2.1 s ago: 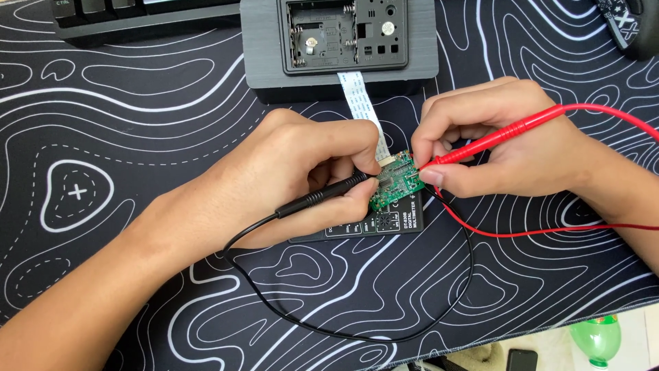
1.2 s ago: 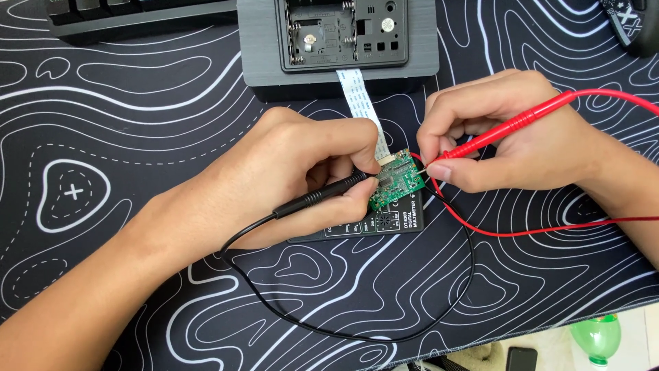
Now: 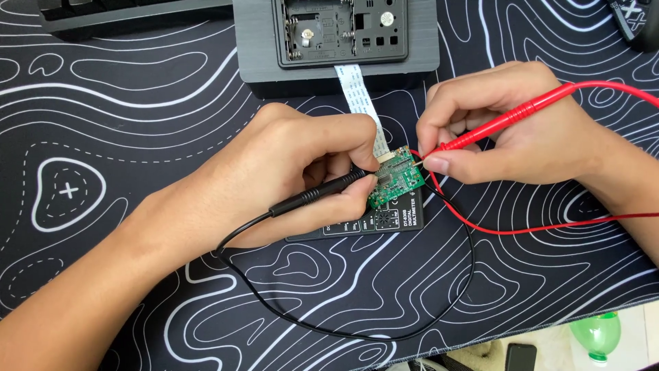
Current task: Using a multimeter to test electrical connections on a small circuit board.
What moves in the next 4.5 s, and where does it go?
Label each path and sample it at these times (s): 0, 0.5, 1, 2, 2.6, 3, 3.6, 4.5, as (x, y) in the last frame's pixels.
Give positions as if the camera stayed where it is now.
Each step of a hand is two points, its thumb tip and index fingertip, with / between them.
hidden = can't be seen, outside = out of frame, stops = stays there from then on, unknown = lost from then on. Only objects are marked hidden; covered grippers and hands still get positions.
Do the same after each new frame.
red multimeter probe: (502, 122) (501, 121) (499, 128) (493, 140) (494, 136) (486, 137) (474, 151) (478, 148)
right hand: (422, 166)/(430, 157) (422, 164)/(426, 155) (421, 173)/(424, 164) (415, 189)/(421, 178) (416, 184)/(415, 171) (415, 187)/(412, 171) (409, 199)/(398, 176) (411, 199)/(403, 176)

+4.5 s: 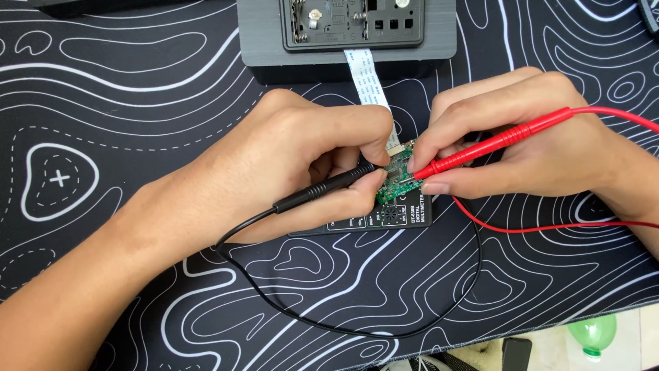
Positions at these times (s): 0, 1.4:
right hand: (421, 194)/(413, 170) (423, 180)/(423, 171)

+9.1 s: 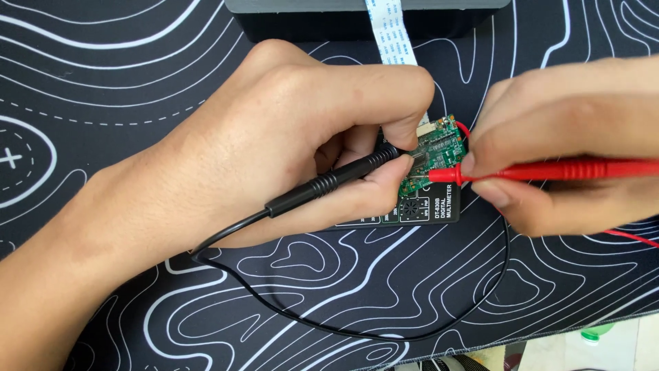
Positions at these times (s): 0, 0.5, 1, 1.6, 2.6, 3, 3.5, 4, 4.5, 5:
red multimeter probe: (556, 170) (544, 158) (496, 150) (492, 128) (525, 96) (528, 77) (516, 92) (523, 82) (531, 75) (529, 81)
black multimeter probe: hidden hidden (311, 187) (316, 175) stops
right hand: (479, 189)/(464, 174) (464, 188)/(448, 166) (436, 175)/(437, 164) (444, 163)/(432, 152) (466, 128)/(459, 121) (464, 110)/(461, 105) (459, 116)/(457, 113) (463, 105)/(461, 104) (468, 88)/(462, 92) (466, 98)/(459, 97)

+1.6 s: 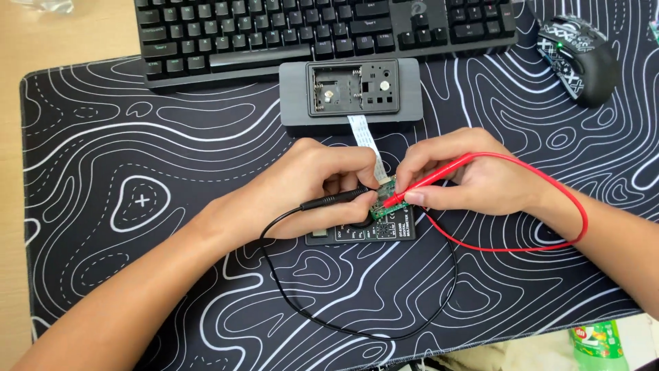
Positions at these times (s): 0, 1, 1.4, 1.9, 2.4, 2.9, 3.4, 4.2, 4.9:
red multimeter probe: (430, 178) (446, 161) (445, 151) (441, 159) (443, 154) (446, 150) (445, 154) (448, 157) (449, 167)
right hand: (406, 198)/(400, 193) (417, 179)/(415, 176) (414, 169)/(415, 167) (412, 172)/(413, 171) (414, 166)/(414, 166) (414, 157)/(413, 160) (414, 162)/(412, 162) (412, 174)/(406, 169) (406, 184)/(400, 181)

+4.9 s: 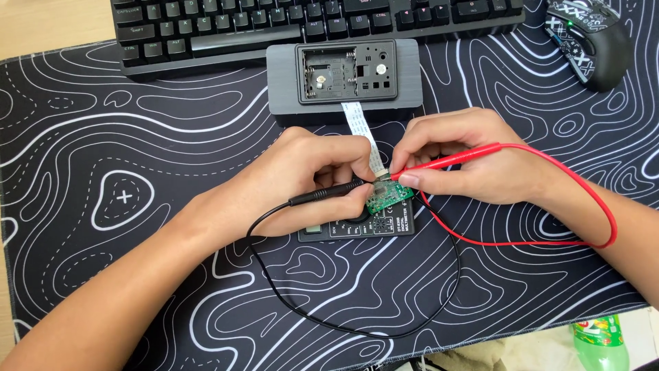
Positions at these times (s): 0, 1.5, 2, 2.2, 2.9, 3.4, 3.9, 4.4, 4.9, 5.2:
red multimeter probe: (447, 161) (457, 157) (455, 155) (456, 155) (453, 160) (461, 155) (454, 157) (451, 157) (460, 149) (452, 150)
right hand: (402, 180)/(396, 176) (410, 177)/(405, 171) (410, 177)/(405, 168) (410, 177)/(405, 168) (410, 185)/(403, 177) (418, 182)/(410, 175) (417, 186)/(404, 176) (415, 185)/(399, 177) (420, 181)/(411, 173) (416, 183)/(405, 174)

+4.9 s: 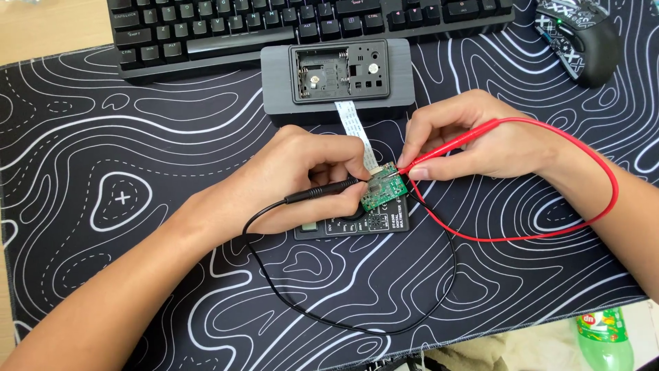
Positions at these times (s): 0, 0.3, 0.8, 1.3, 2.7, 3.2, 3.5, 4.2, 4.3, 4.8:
red multimeter probe: (452, 144) (445, 145) (443, 141) (452, 141) (445, 156) (453, 153) (450, 156) (456, 153) stops
black multimeter probe: (319, 191) (319, 187) (322, 178) (322, 176) (320, 176) (317, 177) (317, 177) (321, 179) stops
left hand: (368, 190)/(349, 199) (370, 188)/(348, 199) (365, 179)/(362, 184) (361, 177)/(361, 182) (359, 179)/(361, 179) (359, 178)/(362, 179) (362, 176)/(363, 177) (361, 178)/(362, 182) (359, 178)/(360, 184) (364, 179)/(355, 188)
right hand: (414, 177)/(405, 169) (410, 178)/(399, 171) (406, 175)/(394, 164) (409, 169)/(401, 161) (403, 181)/(392, 166) (409, 177)/(398, 164) (406, 179)/(393, 166) (410, 178)/(399, 169) stops

